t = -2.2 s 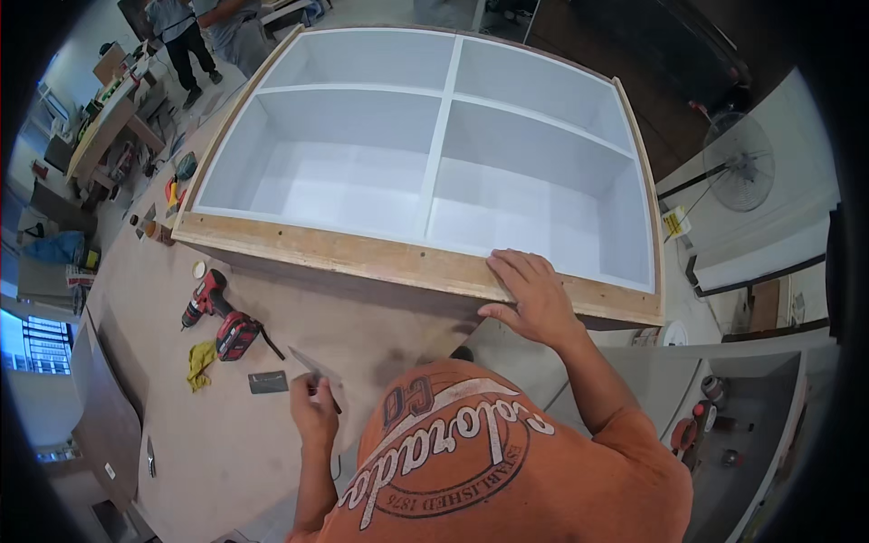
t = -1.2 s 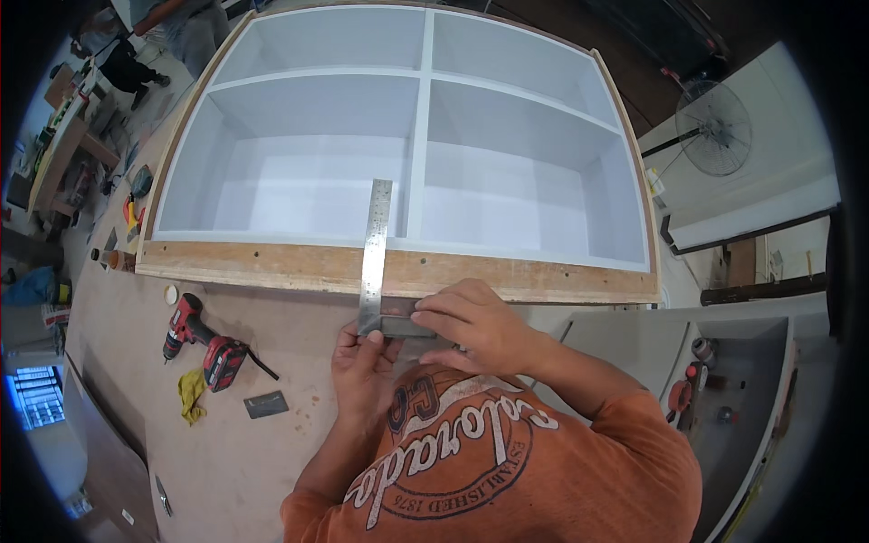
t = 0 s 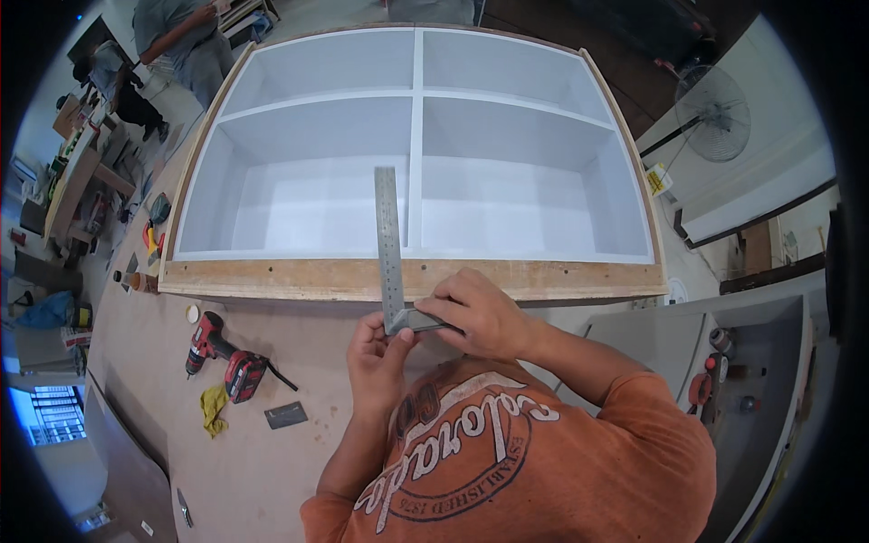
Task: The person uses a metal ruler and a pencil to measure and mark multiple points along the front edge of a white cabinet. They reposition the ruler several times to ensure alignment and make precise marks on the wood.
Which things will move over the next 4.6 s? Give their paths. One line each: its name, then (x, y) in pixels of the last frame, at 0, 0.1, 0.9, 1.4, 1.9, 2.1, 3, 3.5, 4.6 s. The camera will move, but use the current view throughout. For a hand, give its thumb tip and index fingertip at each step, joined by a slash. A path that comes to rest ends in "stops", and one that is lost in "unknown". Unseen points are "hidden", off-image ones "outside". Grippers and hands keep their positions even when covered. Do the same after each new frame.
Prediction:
metal try square ruler: (391, 271) (386, 267) (365, 251) (331, 157) (371, 243) (400, 257) (405, 314) (417, 305) (415, 309)
left hand: (406, 330)/(397, 315) (410, 336)/(399, 318) (326, 253)/(313, 223) (356, 197)/(349, 179) (355, 228)/(364, 227) (371, 251)/(372, 256) (383, 297)/(381, 305) (388, 287)/(394, 291) (388, 285)/(395, 290)
right hand: (442, 333)/(424, 309) (447, 328)/(425, 306) (424, 203)/(413, 203) (421, 244)/(411, 213) (480, 304)/(482, 268) (480, 307)/(485, 273) (483, 303)/(492, 277) stops

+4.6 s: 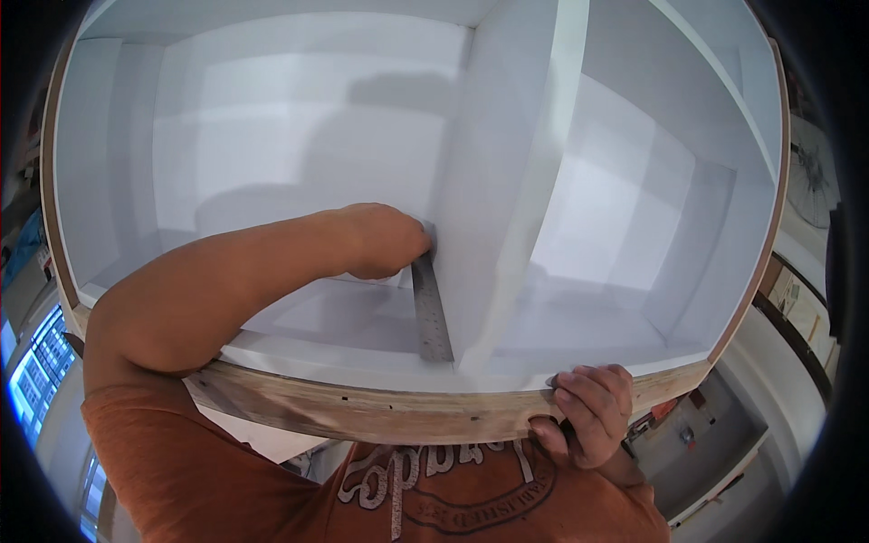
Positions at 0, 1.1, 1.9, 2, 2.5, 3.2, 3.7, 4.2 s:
metal try square ruler: (428, 301) (419, 302) (426, 302) (427, 301) (398, 255) (434, 215) (441, 235) (458, 236)
left hand: (392, 256)/(401, 254) (398, 252)/(398, 257) (391, 252)/(396, 253) (391, 253)/(396, 253) (332, 186)/(341, 170) (364, 328)/(374, 291) (380, 307)/(388, 285) (408, 330)/(400, 294)
right hand: (531, 421)/(559, 395) (526, 425)/(554, 398) (527, 421)/(557, 395) (528, 422)/(557, 396) (529, 408)/(555, 380) (530, 397)/(555, 376) stops

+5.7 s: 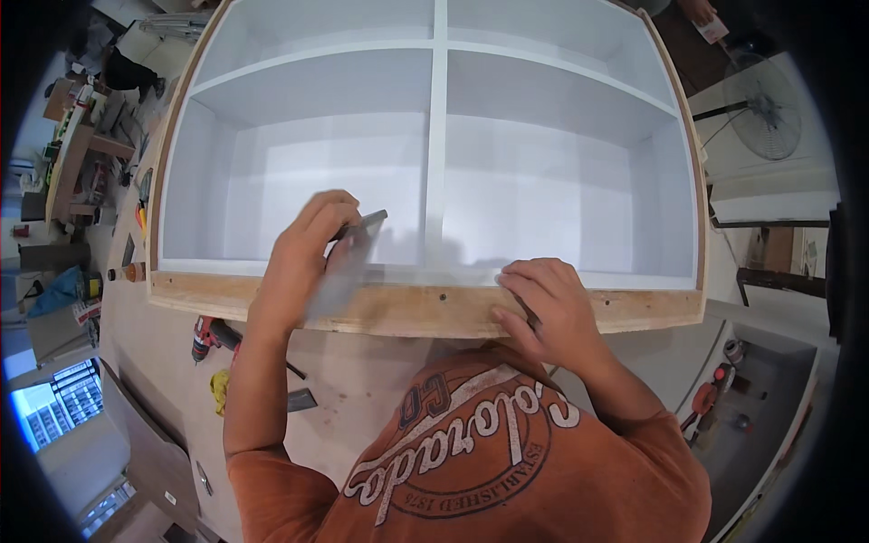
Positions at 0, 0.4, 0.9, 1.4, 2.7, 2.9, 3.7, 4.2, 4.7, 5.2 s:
metal try square ruler: (346, 261) (410, 300) (413, 296) (417, 290) (191, 333) (301, 344) (427, 239) (406, 212) (402, 205) (401, 202)
left hand: (354, 237)/(354, 213) (385, 261)/(391, 228) (395, 257)/(402, 230) (391, 248)/(398, 231) (221, 342)/(200, 322) (247, 389)/(224, 381) (383, 246)/(385, 221) (381, 252)/(388, 245) (373, 249)/(375, 243) (379, 242)/(378, 237)
right hand: (503, 312)/(510, 282) (502, 308)/(510, 280) (504, 303)/(512, 277) (504, 304)/(512, 278) (506, 301)/(512, 275) (505, 301)/(511, 276) (461, 252)/(451, 235) (448, 205)/(453, 176) outside unknown

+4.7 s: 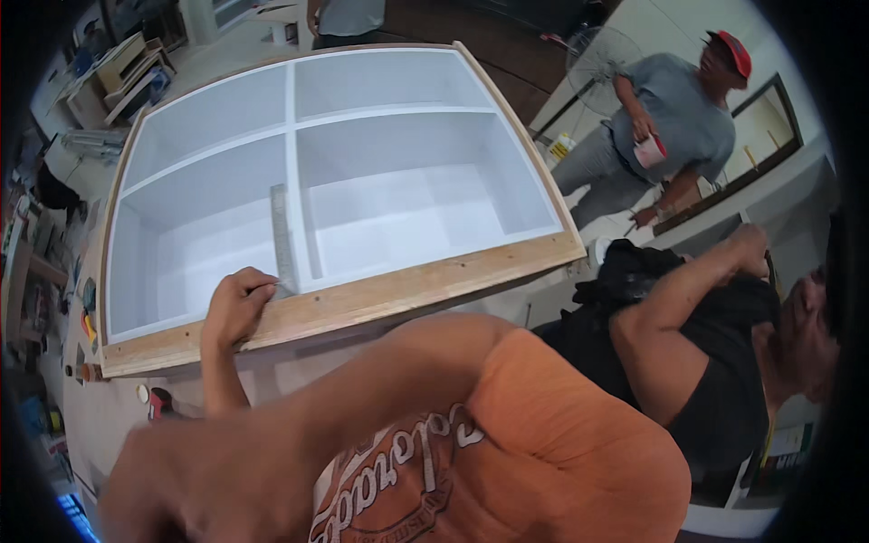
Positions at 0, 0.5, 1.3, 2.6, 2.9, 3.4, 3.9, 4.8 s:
black pencil with yellow end: hidden hidden (353, 341) (346, 286) (348, 284) (350, 283) (349, 285) (342, 296)
left hand: (269, 289)/(272, 286) (272, 281)/(273, 280) (287, 282)/(286, 279) stops

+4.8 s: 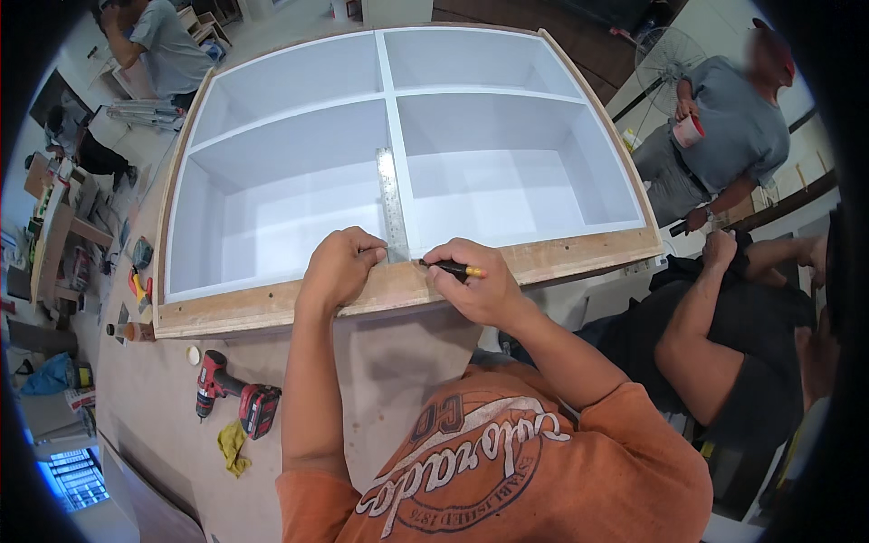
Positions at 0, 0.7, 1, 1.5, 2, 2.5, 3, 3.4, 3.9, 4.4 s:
black pencil with yellow end: (452, 267) (454, 277) (457, 277) (453, 237) (446, 232) (447, 258) (445, 253) (443, 261) (439, 259) (472, 234)
left hand: (379, 252)/(379, 249) (379, 263)/(383, 258) stops
right hand: (437, 271)/(432, 264) (436, 276)/(429, 264) (438, 273)/(430, 260) (433, 242)/(426, 227) (425, 238)/(423, 221) (430, 261)/(427, 249) (429, 261)/(427, 256) (425, 267)/(423, 257) (419, 263)/(419, 255) (451, 239)/(449, 227)

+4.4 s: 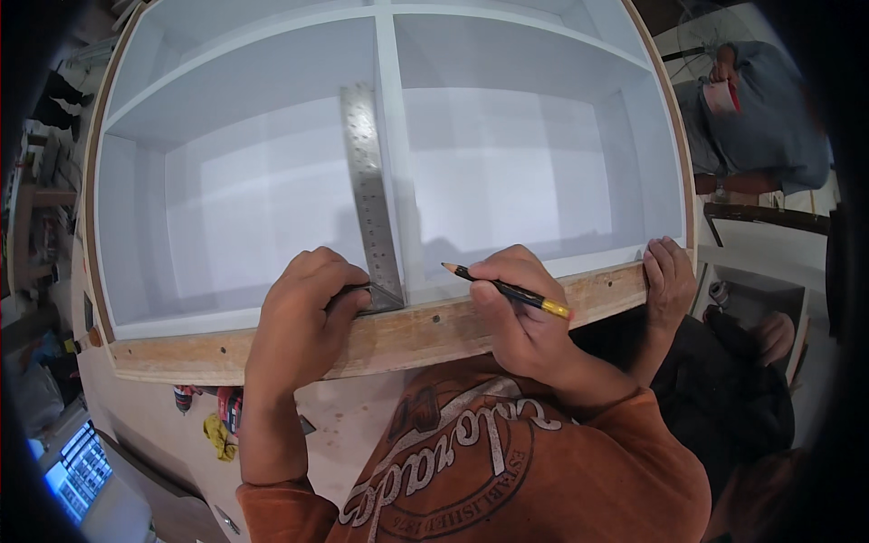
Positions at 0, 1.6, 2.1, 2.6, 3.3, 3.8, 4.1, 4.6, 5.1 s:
metal try square ruler: (373, 220) (380, 383) (396, 398) (400, 399) (398, 396) (334, 401) (226, 259) (203, 457) (394, 349)
black pencil with yellow end: (506, 289) (482, 303) (430, 269) (434, 264) (444, 273) (477, 261) (475, 255) (513, 231) (489, 360)
left hand: (360, 298)/(359, 282) (363, 328)/(366, 309) (367, 335)/(369, 312) (365, 340)/(371, 313) (364, 341)/(370, 312) (346, 332)/(354, 309) (266, 359)/(252, 344) (161, 486)/(139, 422) (360, 319)/(366, 287)
right hand: (474, 291)/(472, 270) (446, 307)/(451, 291) (406, 284)/(418, 292) (409, 283)/(426, 304) (416, 292)/(427, 304) (446, 263)/(438, 262) (444, 256)/(436, 236) (484, 229)/(472, 203) (455, 347)/(448, 328)

